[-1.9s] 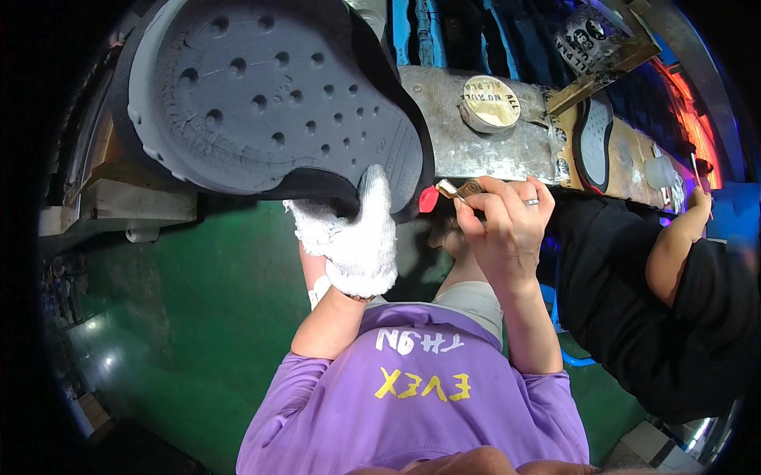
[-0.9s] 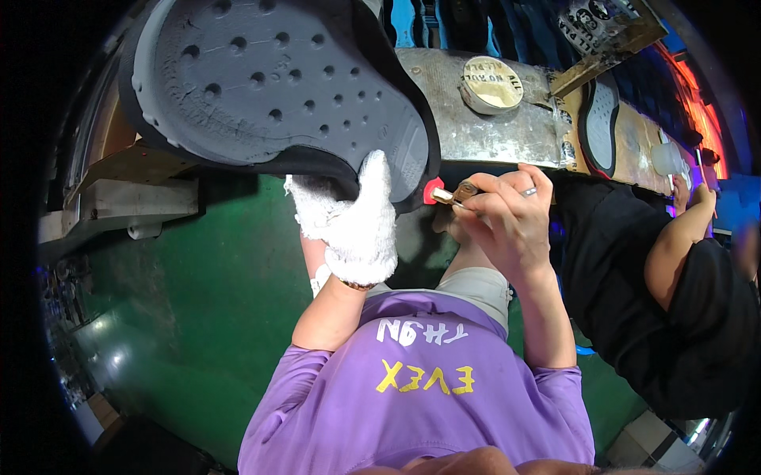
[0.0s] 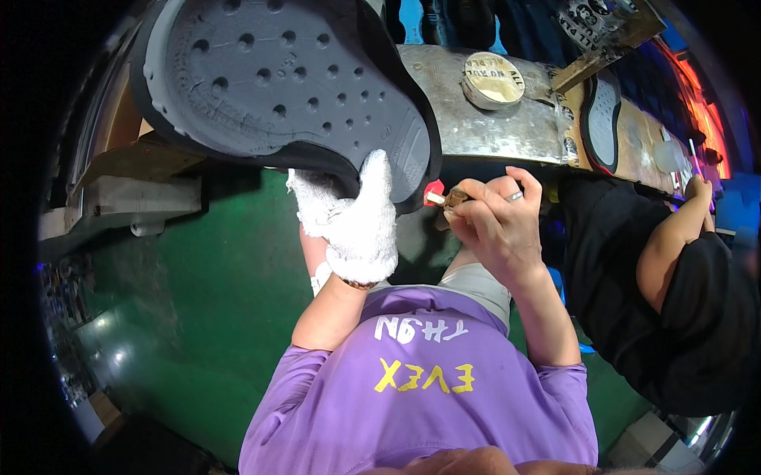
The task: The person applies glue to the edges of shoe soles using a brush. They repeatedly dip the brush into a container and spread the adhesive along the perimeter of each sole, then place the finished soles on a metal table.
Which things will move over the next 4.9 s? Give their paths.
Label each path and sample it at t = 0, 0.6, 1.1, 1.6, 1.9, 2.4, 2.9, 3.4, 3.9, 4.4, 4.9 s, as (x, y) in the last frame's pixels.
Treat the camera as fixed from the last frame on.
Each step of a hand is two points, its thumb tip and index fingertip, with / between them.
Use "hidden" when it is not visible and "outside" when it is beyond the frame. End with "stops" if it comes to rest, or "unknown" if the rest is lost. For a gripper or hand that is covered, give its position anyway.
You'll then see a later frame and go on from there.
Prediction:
small glue brush: (451, 199) (452, 206) (467, 194) (451, 225) (456, 215) (465, 205) (469, 196) (455, 217) (471, 200) (461, 206) (466, 201)
grey and black shoe sole with red heel: (300, 88) (294, 94) (298, 94) (283, 99) (285, 101) (287, 103) (286, 106) (279, 104) (279, 112) (278, 116) (273, 112)
left hand: (383, 157)/(324, 137) (378, 161)/(321, 142) (382, 167)/(324, 147) (367, 166)/(318, 143) (372, 170)/(329, 151) (373, 173)/(324, 155) (380, 174)/(330, 159) (376, 173)/(323, 150) (366, 175)/(323, 160) (369, 174)/(326, 160) (375, 177)/(316, 156)
right hand: (455, 216)/(468, 214) (458, 220)/(467, 221) (469, 207)/(481, 208) (461, 237)/(466, 238) (462, 224)/(469, 228) (468, 219)/(475, 220) (470, 212)/(479, 211) (467, 230)/(472, 231) (473, 214)/(483, 217) (467, 222)/(473, 222) (468, 215)/(478, 217)

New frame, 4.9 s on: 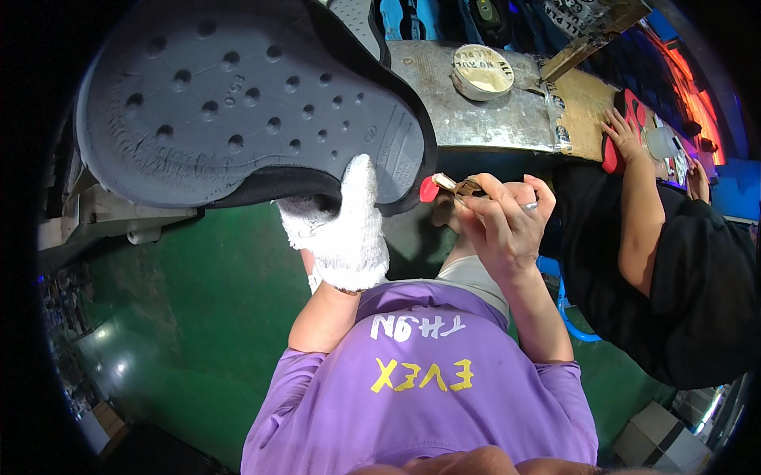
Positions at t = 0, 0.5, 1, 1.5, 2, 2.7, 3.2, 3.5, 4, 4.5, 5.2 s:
small glue brush: (460, 188) (451, 208) (449, 234) (444, 240) (459, 224) (488, 68) (500, 73) (508, 94) (443, 140) (443, 141) (436, 162)
grey and black shoe sole with red heel: (266, 104) (272, 112) (239, 129) (553, 168) (592, 113) stops
grey and black shoe sole with red heel: hidden (286, 26) (286, 26) (286, 26) (286, 26) (288, 42) (265, 14) (243, 43) (284, 49) (305, 60) (309, 68)
left hand: (369, 166)/(309, 147) (286, 130)/(264, 119) (240, 143)/(247, 131) (554, 178)/(543, 165) (491, 104)/(506, 87) (258, 62)/(257, 69) (248, 47)/(247, 56) (297, 100)/(248, 97) (362, 135)/(294, 124) (375, 149)/(326, 131) (375, 150)/(323, 143)
right hand: (463, 202)/(473, 202) (459, 220)/(470, 223) (454, 237)/(461, 240) (448, 243)/(454, 246) (469, 228)/(470, 229) (489, 82)/(492, 84) (505, 84)/(506, 79) (510, 103)/(520, 103) (452, 154)/(466, 152) (451, 152)/(463, 152) (444, 177)/(457, 173)

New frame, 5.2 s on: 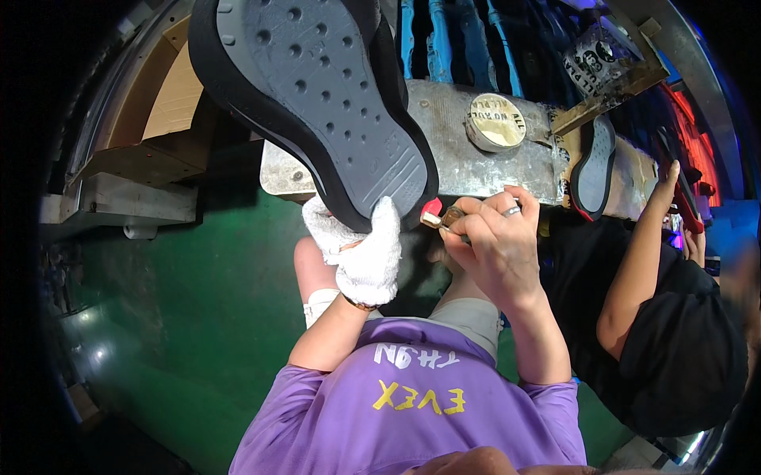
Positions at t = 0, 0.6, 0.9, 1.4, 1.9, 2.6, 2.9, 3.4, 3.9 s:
small glue brush: (445, 218) (461, 210) (472, 206) (443, 237) (471, 208) (461, 245) (453, 262) (436, 279) (430, 280)
grey and black shoe sole with red heel: (331, 107) (321, 109) (320, 108) (314, 106) (316, 111) (296, 114) (236, 142) (397, 168) (556, 203)
left hand: (388, 200)/(337, 186) (381, 211)/(332, 183) (381, 205)/(326, 181) (378, 203)/(334, 182) (374, 211)/(324, 188) (343, 181)/(290, 158) (246, 178)/(256, 164) (386, 229)/(373, 204) (524, 218)/(511, 196)
right hand: (451, 233)/(464, 232) (467, 220)/(478, 223) (477, 220)/(488, 218) (447, 250)/(459, 248) (475, 223)/(485, 220) (463, 257)/(481, 256) (457, 266)/(463, 269) (441, 278)/(445, 277) (434, 280)/(439, 281)

